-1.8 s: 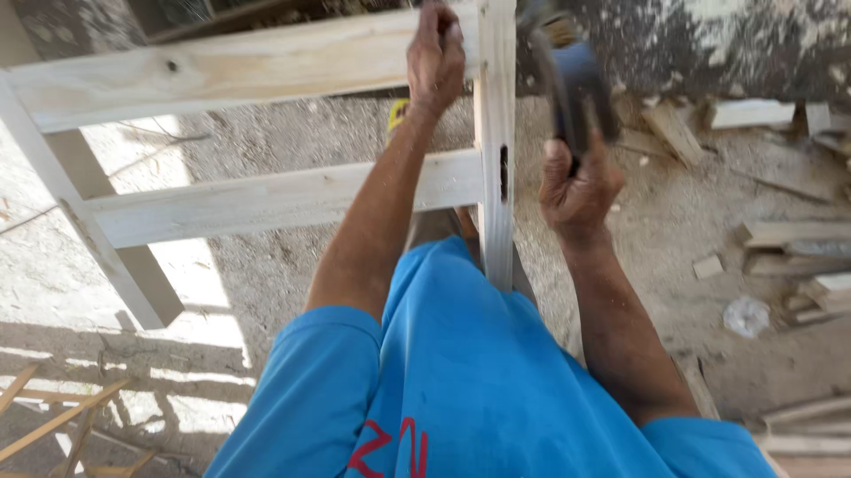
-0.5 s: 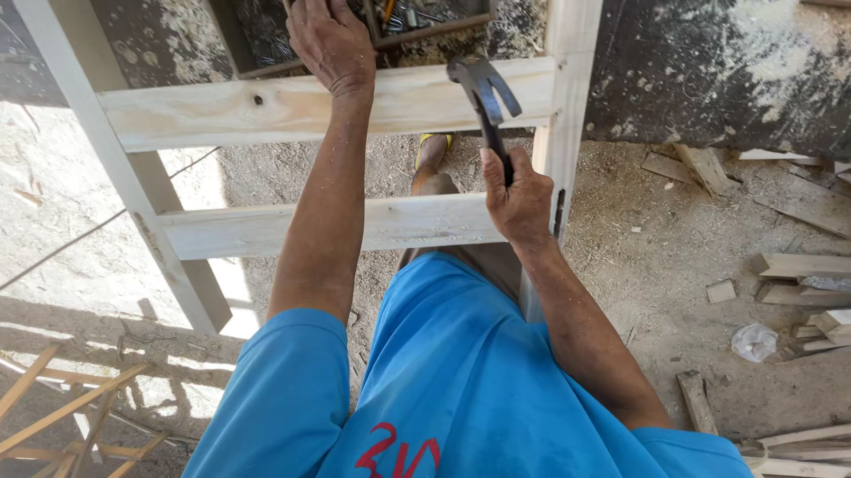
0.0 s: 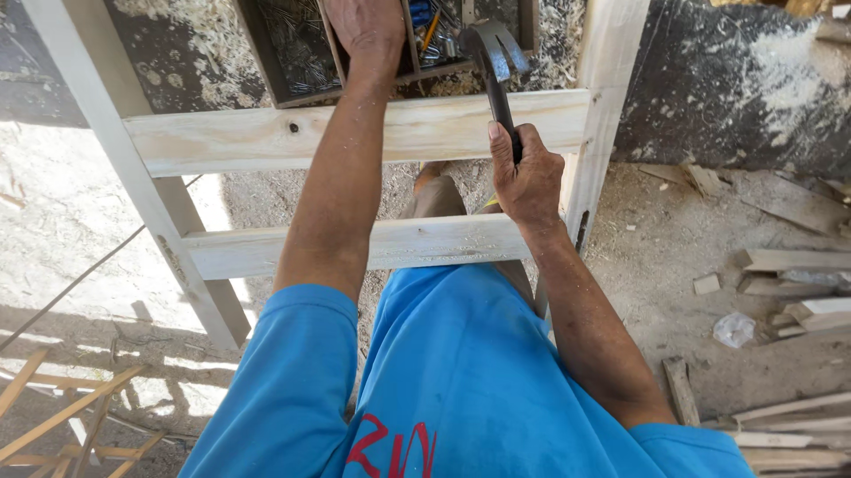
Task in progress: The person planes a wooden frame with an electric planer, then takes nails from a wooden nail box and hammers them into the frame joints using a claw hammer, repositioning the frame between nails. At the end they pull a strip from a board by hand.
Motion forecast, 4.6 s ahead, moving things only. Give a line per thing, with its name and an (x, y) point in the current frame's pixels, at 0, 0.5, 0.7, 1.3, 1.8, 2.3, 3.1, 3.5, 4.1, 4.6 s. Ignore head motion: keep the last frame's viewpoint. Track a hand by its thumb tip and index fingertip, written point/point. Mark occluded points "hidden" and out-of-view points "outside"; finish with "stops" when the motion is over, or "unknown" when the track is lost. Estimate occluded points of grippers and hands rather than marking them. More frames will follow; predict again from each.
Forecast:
claw hammer: (496, 82) (607, 144) (646, 189) (614, 241) (589, 235) (537, 274) (501, 300) (500, 297) (510, 310) (633, 248)
steel nail: hidden hidden (572, 194) (571, 267) hidden hidden (486, 278) (479, 289) (468, 306) (587, 259)
right hand: (493, 129)/(505, 150) (567, 182)/(570, 182) (598, 219)/(598, 219) (575, 269)/(579, 276) (546, 255)/(547, 262) (502, 278)/(501, 286) (487, 283)/(484, 292) (485, 284)/(482, 299) (480, 311)/(479, 320) (596, 258)/(594, 267)

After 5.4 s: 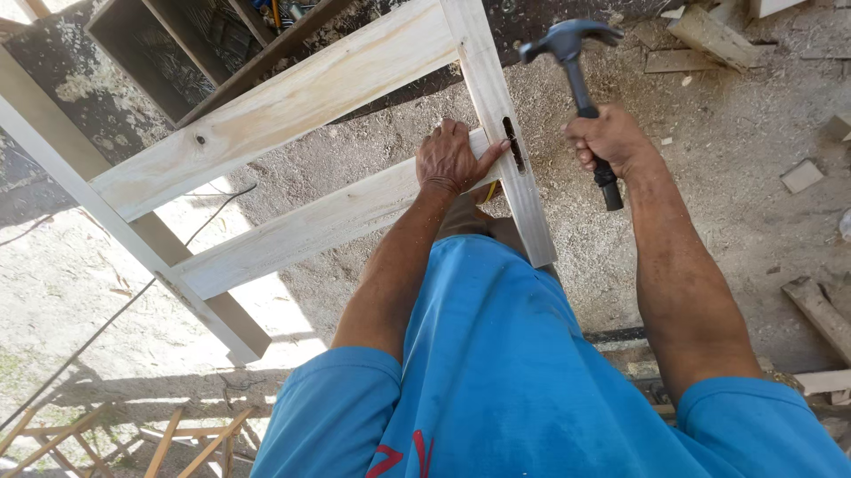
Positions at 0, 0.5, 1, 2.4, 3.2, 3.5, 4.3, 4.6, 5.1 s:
claw hammer: (580, 88) (598, 40) (597, 9) (534, 141) (541, 136) (559, 125) (611, 131) (540, 133) (524, 134)
left hand: (507, 147)/(462, 137) (510, 143)/(465, 136) (512, 143)/(465, 135) (450, 121)/(457, 115) (485, 103)/(484, 98) (489, 106)/(487, 100) (494, 109)/(491, 109) (493, 107)/(488, 104) (512, 124)/(457, 115)
right hand: (564, 129)/(567, 130) (570, 84)/(574, 88) (562, 62)/(563, 64) (552, 180)/(565, 172) (557, 178)/(566, 170) (572, 166)/(580, 162) (588, 171)/(599, 167) (564, 174)/(577, 166) (547, 170)/(558, 154)

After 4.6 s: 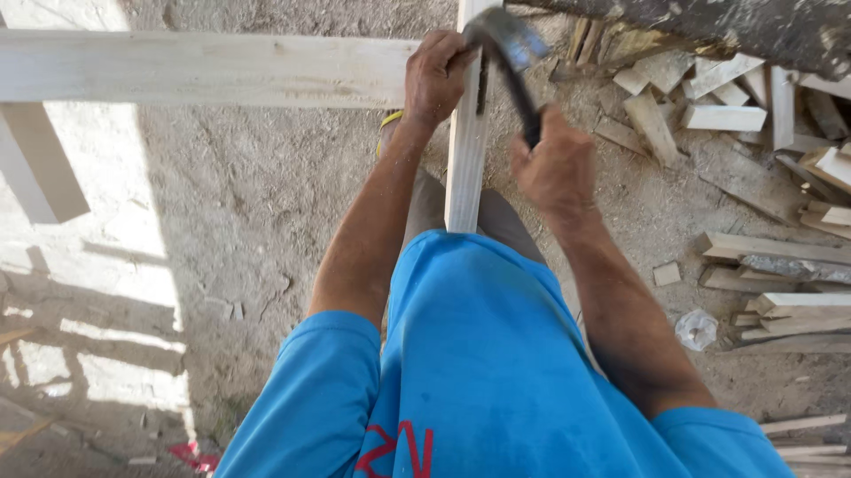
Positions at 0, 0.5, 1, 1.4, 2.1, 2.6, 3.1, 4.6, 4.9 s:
claw hammer: (513, 77) (496, 79) (497, 82) (501, 85) (609, 80) (595, 98) (566, 70) (522, 108) (525, 117)
left hand: (473, 49)/(470, 43) (484, 78)/(433, 43) (490, 83)/(432, 44) (491, 76)/(439, 40) (487, 76)/(439, 40) (490, 78)/(441, 42) (487, 75)/(443, 42) (460, 77)/(467, 71) (465, 79)/(468, 76)
right hand: (519, 135)/(535, 129) (502, 129)/(519, 116) (505, 128)/(523, 112) (517, 123)/(529, 123) (565, 117)/(572, 110) (543, 126)/(551, 122) (540, 108)/(556, 81) (531, 142)/(527, 159) (543, 159)/(536, 169)

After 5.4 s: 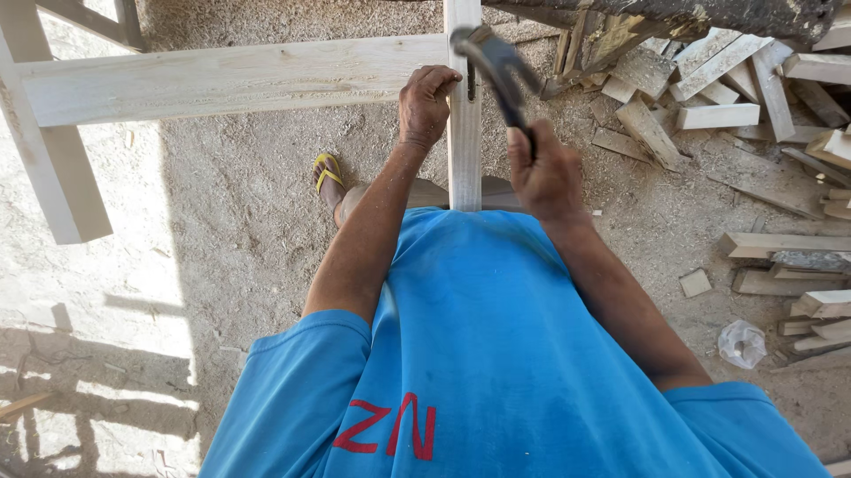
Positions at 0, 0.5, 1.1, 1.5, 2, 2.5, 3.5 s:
claw hammer: (507, 90) (559, 102) (517, 96) (722, 172) (724, 118) (586, 62) (463, 111)
left hand: (456, 77)/(459, 76) (459, 77)/(462, 75) (425, 59)/(417, 20) (431, 65)/(419, 23) (432, 64)/(421, 22) (432, 62)/(423, 20) (423, 67)/(422, 28)
right hand: (515, 134)/(521, 145) (541, 157)/(542, 144) (517, 148)/(524, 139) (630, 189)/(608, 141) (625, 161)/(605, 156) (572, 133)/(557, 138) (485, 132)/(498, 155)

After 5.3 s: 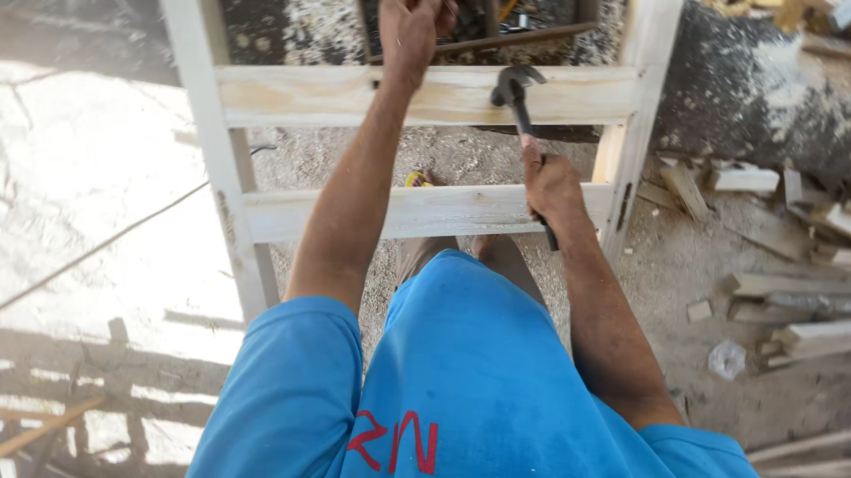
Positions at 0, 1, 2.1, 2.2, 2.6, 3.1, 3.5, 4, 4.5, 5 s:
claw hammer: (523, 119) (370, 139) (325, 239) (321, 231) (317, 231) (319, 230) (335, 140) (342, 91) (339, 146) (353, 150)
steel nail: hidden (392, 178) (287, 283) (280, 283) (272, 277) (285, 255) (287, 196) (223, 101) (228, 92) (223, 93)
left hand: outside (380, 168)/(383, 168) (289, 278)/(291, 276) (285, 278)/(287, 277) (278, 272)/(280, 270) (286, 258)/(280, 255) (289, 197)/(287, 191) (219, 112)/(214, 103) (217, 93)/(214, 90) (217, 93)/(212, 88)
right hand: (523, 145)/(525, 186) (392, 185)/(416, 176) (357, 253)/(360, 237) (356, 253)/(361, 240) (353, 247)/(356, 232) (359, 248)/(366, 231) (359, 181)/(380, 171) (366, 127)/(385, 119) (370, 158)/(381, 144) (386, 160)/(393, 144)

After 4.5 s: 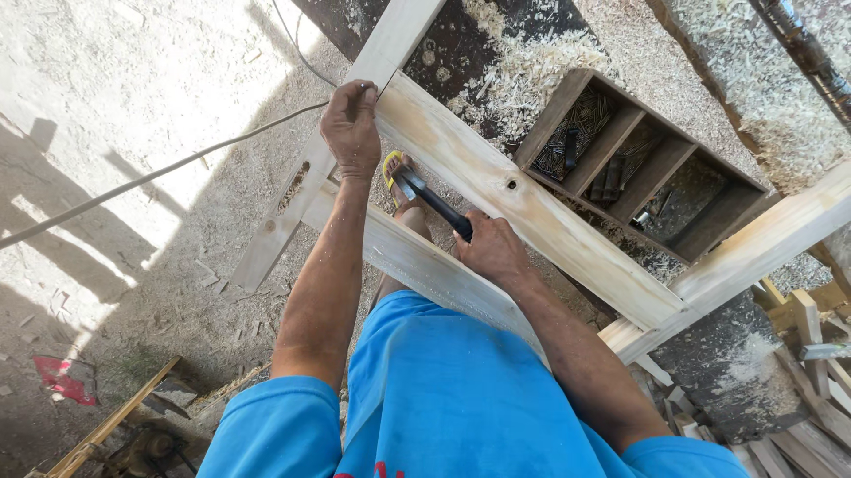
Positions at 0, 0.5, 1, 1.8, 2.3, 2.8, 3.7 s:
claw hammer: (435, 202) (437, 202) (469, 183) (478, 90) (451, 97) (485, 101) (626, 139)
steel nail: (378, 90) (373, 88) (392, 72) (394, 66) (397, 66) hidden hidden
left hand: (368, 84)/(367, 79) (368, 83)/(367, 76) (387, 74)/(387, 64) (391, 62)/(390, 52) (395, 63)/(393, 55) (415, 76)/(375, 47) (453, 74)/(350, 61)
right hand: (455, 235)/(469, 225) (460, 234)/(473, 222) (469, 226)/(488, 229) (468, 162)/(492, 175) (453, 157)/(472, 160) (486, 171)/(505, 174) (584, 170)/(600, 183)

